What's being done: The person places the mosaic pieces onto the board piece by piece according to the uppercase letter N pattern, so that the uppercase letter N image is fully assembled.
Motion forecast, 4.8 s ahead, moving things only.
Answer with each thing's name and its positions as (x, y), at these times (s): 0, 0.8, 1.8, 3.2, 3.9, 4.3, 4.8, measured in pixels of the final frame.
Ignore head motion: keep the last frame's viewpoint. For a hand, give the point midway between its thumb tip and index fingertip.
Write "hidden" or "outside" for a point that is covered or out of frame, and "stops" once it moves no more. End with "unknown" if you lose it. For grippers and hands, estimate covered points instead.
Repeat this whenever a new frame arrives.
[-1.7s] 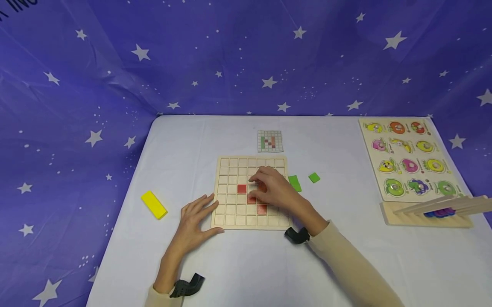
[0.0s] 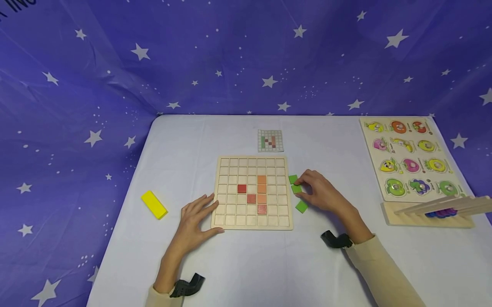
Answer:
green square tile: (297, 189) (297, 190) (269, 183) (234, 177) stops
right hand: (296, 192) (297, 193) (268, 185) (232, 179) stops

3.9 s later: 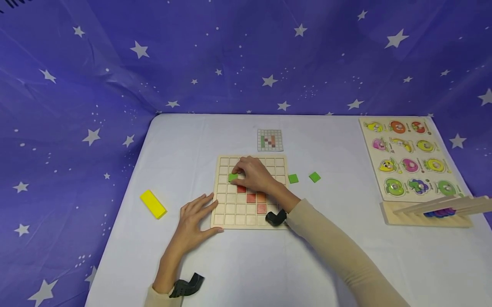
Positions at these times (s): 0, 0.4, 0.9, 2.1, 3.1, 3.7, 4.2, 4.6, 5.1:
green square tile: (293, 178) (293, 178) (293, 178) (293, 177) (293, 179) (291, 178) (273, 176) (260, 178) (242, 181)
right hand: (231, 179) (230, 180) (230, 181) (285, 178) (293, 181) (291, 180) (272, 179) (259, 181) (240, 184)

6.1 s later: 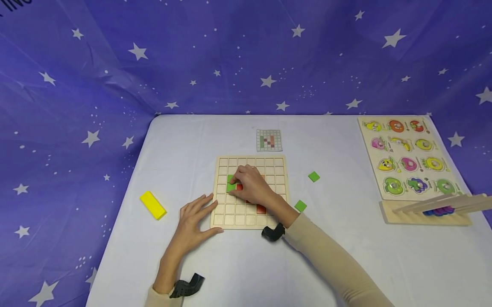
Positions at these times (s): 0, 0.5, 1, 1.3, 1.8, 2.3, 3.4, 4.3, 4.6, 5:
green square tile: (301, 206) (301, 206) (301, 206) (301, 206) (301, 206) (300, 206) (291, 198) (239, 195) (232, 196) (230, 197)
right hand: (229, 190) (229, 190) (240, 187) (266, 191) (296, 205) (299, 209) (290, 201) (237, 198) (230, 199) (228, 200)

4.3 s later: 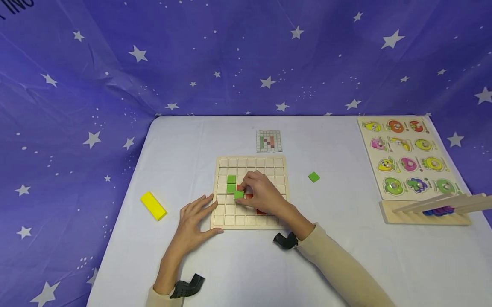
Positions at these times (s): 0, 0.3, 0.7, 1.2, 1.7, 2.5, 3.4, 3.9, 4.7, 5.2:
green square tile: (314, 177) (314, 177) (314, 177) (314, 177) (314, 177) hidden (314, 177) (314, 177) (285, 179) (247, 195)
right hand: (237, 199) (230, 200) (228, 201) (228, 201) (230, 201) (288, 180) (316, 179) (315, 180) (285, 181) (246, 199)

